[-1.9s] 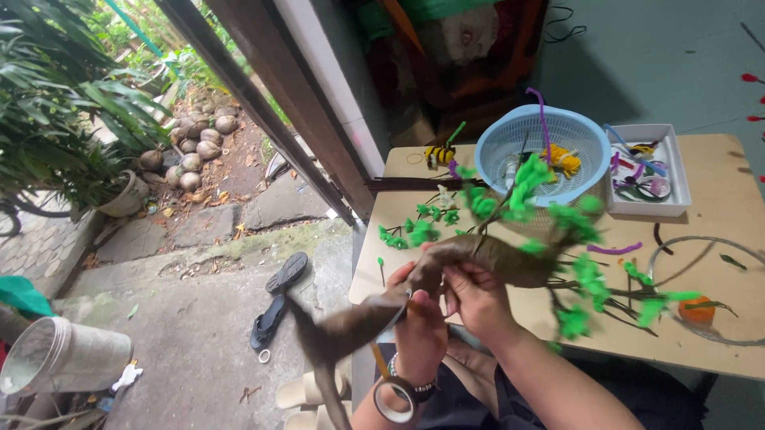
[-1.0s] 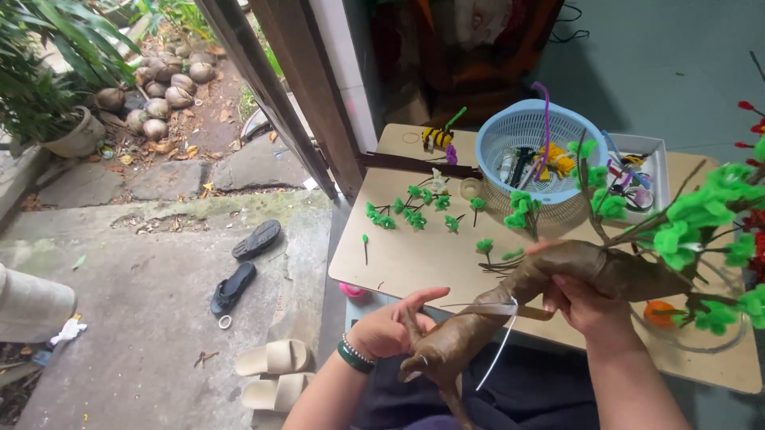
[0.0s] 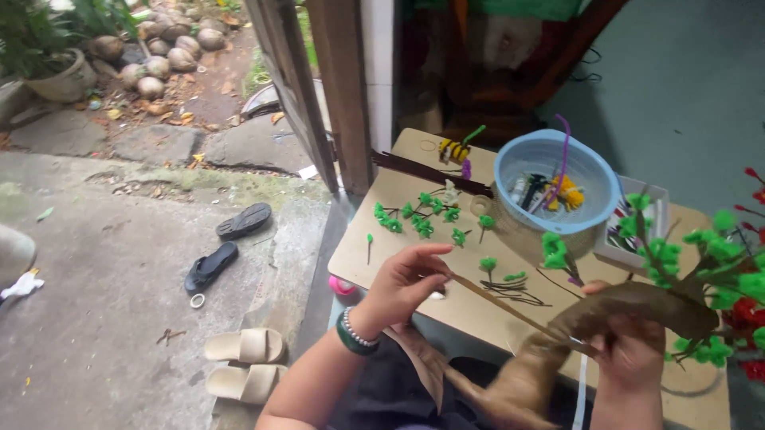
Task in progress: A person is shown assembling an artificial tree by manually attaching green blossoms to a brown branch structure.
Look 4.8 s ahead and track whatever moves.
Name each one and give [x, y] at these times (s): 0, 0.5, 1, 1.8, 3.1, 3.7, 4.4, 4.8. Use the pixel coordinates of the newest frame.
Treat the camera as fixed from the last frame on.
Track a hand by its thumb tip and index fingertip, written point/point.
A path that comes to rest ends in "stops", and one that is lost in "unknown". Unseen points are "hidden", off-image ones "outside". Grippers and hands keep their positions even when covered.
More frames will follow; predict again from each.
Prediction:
artificial tree with brown trunk and green blossoms: [592, 311] [570, 278] [563, 268] [550, 237] [491, 211] [494, 230] [438, 212] [455, 201]
roll of brown floral tape: [435, 293] [395, 276] hidden hidden hidden [470, 371] hidden hidden
left hand: [445, 279]/[451, 249] [413, 247]/[434, 249] [491, 222]/[525, 243] [462, 300]/[454, 284] [424, 232]/[420, 224] [424, 220]/[452, 230] [442, 224]/[460, 221] [439, 231]/[455, 232]
right hand: [611, 315]/[603, 297] [557, 290]/[548, 303] [546, 274]/[537, 306] [528, 242]/[531, 262] [480, 281]/[477, 288] [494, 293]/[494, 291] [455, 314]/[462, 288] [502, 284]/[513, 304]

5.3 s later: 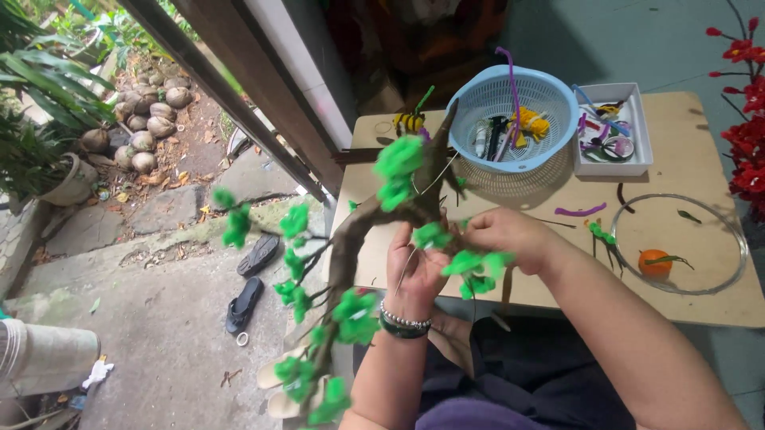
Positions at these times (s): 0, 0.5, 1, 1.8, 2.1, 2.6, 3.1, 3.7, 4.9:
artificial tree with brown trunk and green blossoms: [365, 217] [375, 225] [374, 219] [398, 200] [407, 201] [408, 206] [406, 207] [387, 198] [421, 198]
roll of brown floral tape: [501, 322] hidden hidden hidden hidden hidden [484, 367] [442, 327] hidden
left hand: [408, 211]/[420, 211] [415, 217]/[432, 224] [421, 228]/[439, 233] [439, 260]/[424, 237] [420, 264]/[419, 243] [405, 269]/[407, 245] [411, 262]/[409, 248] [405, 258]/[385, 236] [404, 280]/[420, 245]
right hand: [455, 235]/[471, 246] [464, 228]/[478, 238] [448, 239]/[469, 242] [449, 258]/[457, 269] [442, 267]/[451, 284] [443, 270]/[447, 285] [444, 279]/[449, 296] [451, 272]/[459, 289] [466, 243]/[477, 250]

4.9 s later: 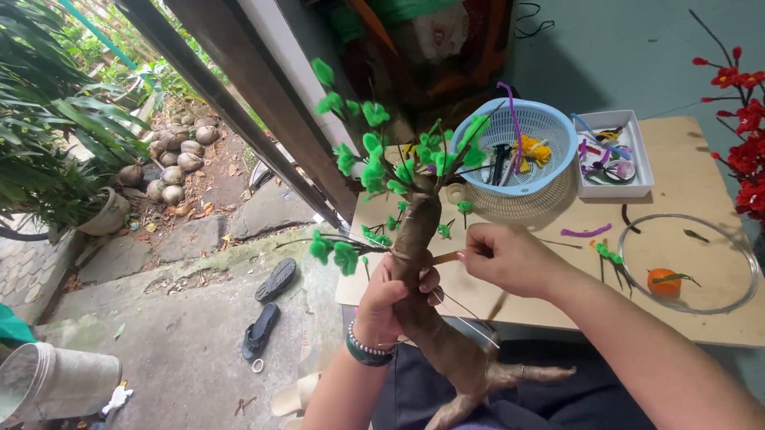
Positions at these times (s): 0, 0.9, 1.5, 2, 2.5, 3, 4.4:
artificial tree with brown trunk and green blossoms: [422, 215] [434, 246] [438, 264] [475, 219] [467, 235] [435, 279] [390, 231]
left hand: [406, 289]/[422, 258] [380, 295]/[392, 272] [382, 302]/[417, 268] [311, 316]/[307, 320] [440, 268]/[421, 239] [439, 243]/[427, 223] [415, 291]/[407, 279]
right hand: [465, 256]/[475, 262] [419, 277]/[424, 288] [417, 302]/[435, 332] [455, 243]/[451, 252] [452, 245]/[458, 248] [430, 248]/[441, 245] [464, 249]/[481, 268]

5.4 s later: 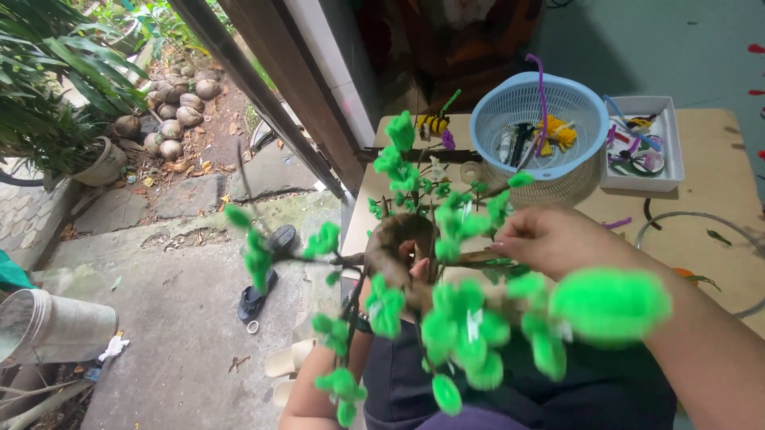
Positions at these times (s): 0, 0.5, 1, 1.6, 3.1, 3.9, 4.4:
artificial tree with brown trunk and green blossoms: [388, 245] [395, 231] [390, 229] [448, 321] [389, 309] [438, 214] [433, 228]
left hand: [378, 231]/[396, 232] [385, 193]/[398, 191] [400, 217]/[404, 207] [430, 260]/[430, 264] [443, 286]/[440, 273] [439, 233]/[427, 208] [444, 241]/[432, 223]
right hand: [496, 245]/[504, 257] [476, 250]/[478, 260] [477, 250]/[471, 248] [488, 316]/[475, 317] [470, 275]/[478, 284] [457, 237]/[458, 232] [455, 240]/[457, 239]

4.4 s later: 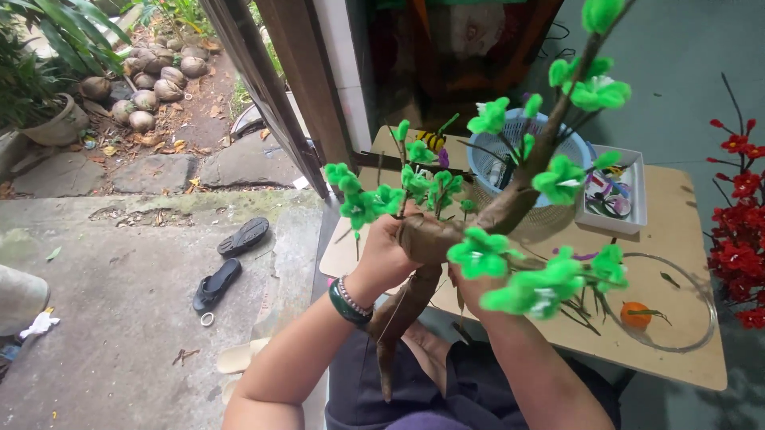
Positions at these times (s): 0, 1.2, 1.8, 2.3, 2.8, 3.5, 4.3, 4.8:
artificial tree with brown trunk and green blossoms: [428, 239] [424, 298] [405, 257] [439, 233] [430, 237] [433, 258] [436, 234] [458, 254]
roll of brown floral tape: hidden hidden hidden [425, 350] [433, 365] [460, 333] [398, 315] [439, 338]
left hand: [445, 250]/[435, 232] [427, 270]/[437, 257] [429, 267]/[429, 260] [436, 241]/[435, 224] [433, 234]/[425, 207] [435, 268]/[425, 254] [433, 234]/[432, 210] [438, 223]/[436, 223]
right hand: [443, 255]/[445, 254] [496, 284]/[463, 260] [463, 257]/[467, 260] [437, 269]/[462, 254] [478, 256]/[473, 247] [527, 245]/[492, 228] [435, 253]/[433, 255] [436, 257]/[434, 258]

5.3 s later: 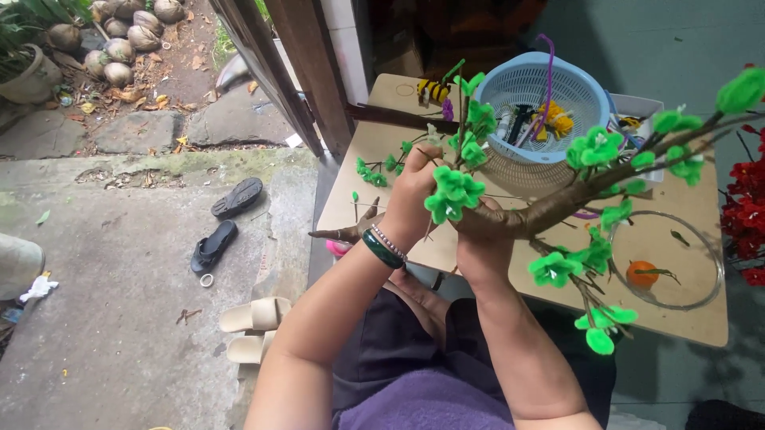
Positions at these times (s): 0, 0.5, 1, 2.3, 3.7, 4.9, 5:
artificial tree with brown trunk and green blossoms: [475, 217] [409, 176] [435, 179] [424, 218] [286, 188] stops
roll of brown floral tape: [444, 302] [440, 308] hidden hidden hidden [418, 320] [415, 292]
left hand: [451, 178]/[448, 174] [412, 167]/[410, 161] [465, 182]/[455, 150] [422, 200]/[426, 190] [432, 276]/[432, 267] [438, 388]/[434, 391] [426, 343]/[426, 354]
right hand: [437, 228]/[435, 227] [438, 238]/[434, 268] [500, 183]/[480, 195] [491, 225]/[472, 225] [525, 248]/[492, 243] [449, 394]/[458, 397] [443, 366]/[453, 372]

